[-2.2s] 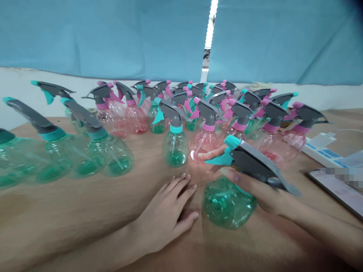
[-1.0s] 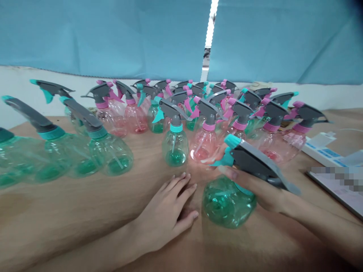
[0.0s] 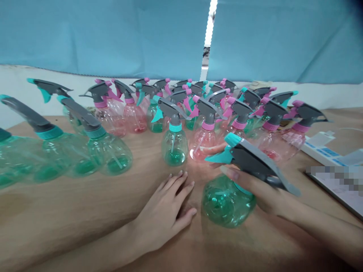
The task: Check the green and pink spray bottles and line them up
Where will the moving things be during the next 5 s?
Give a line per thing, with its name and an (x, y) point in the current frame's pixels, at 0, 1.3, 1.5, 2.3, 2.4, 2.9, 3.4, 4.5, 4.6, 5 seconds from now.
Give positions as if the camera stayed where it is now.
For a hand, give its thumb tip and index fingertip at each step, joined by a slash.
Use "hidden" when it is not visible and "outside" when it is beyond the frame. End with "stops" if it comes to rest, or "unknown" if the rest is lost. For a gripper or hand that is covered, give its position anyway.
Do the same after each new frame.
right hand: (223, 171)/(223, 179) (220, 171)/(226, 181) (219, 174)/(218, 183) (216, 174)/(208, 172) (217, 173)/(210, 171) (218, 171)/(211, 177) (215, 171)/(204, 161) (217, 169)/(205, 154) (218, 169)/(207, 163) (219, 168)/(210, 174)

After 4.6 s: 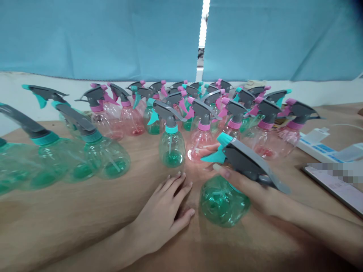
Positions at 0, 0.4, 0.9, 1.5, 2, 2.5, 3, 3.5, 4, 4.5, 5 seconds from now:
left hand: (192, 210)/(192, 184) (191, 210)/(192, 184) (191, 209)/(192, 184) (192, 209)/(192, 184) (192, 210)/(193, 184) (192, 210)/(192, 184) (192, 211)/(192, 185) (192, 210)/(192, 184) (192, 209)/(192, 184) (192, 208)/(192, 184) (185, 215)/(186, 191)
right hand: (213, 169)/(202, 164) (214, 169)/(206, 175) (223, 168)/(221, 175) (219, 169)/(212, 170) (221, 167)/(211, 166) (218, 167)/(213, 173) (219, 167)/(208, 164) (216, 168)/(211, 170) (220, 174)/(222, 179) (229, 181)/(235, 183) (233, 209)/(233, 175)

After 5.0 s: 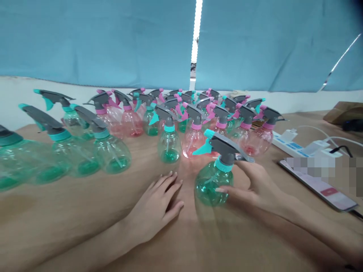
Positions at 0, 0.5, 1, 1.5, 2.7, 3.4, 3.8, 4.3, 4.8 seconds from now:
green spray bottle with grey and teal head: (217, 174) (151, 162) (141, 149) (141, 146) (141, 143) stops
green spray bottle with grey and teal head: (170, 138) (170, 138) (170, 138) (170, 138) (168, 140) (186, 175) (206, 183) (219, 176) (222, 169)
left hand: (182, 201)/(182, 182) (129, 225)/(133, 199) (124, 228)/(129, 202) (132, 222)/(137, 197) (173, 208)/(178, 189) (186, 205)/(173, 165) (209, 219)/(203, 169) (221, 212)/(217, 164) (193, 200)/(191, 170)
right hand: (220, 189)/(219, 163) (143, 174)/(158, 149) (133, 155)/(147, 144) (132, 151)/(147, 139) (162, 141)/(173, 128) (180, 186)/(189, 173) (202, 192)/(196, 162) (209, 162)/(199, 154) (208, 164)/(196, 153)

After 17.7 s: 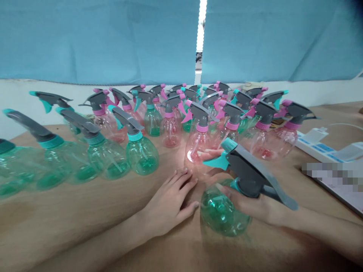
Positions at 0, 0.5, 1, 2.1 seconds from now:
green spray bottle with grey and teal head: (233, 194) (235, 196) (237, 199) (189, 171)
left hand: (197, 205)/(197, 181) (198, 205)/(200, 181) (198, 203)/(198, 180) (170, 218)/(174, 195)
right hand: (215, 188)/(215, 191) (225, 189)/(239, 196) (218, 190)/(211, 186) (191, 179)/(198, 160)

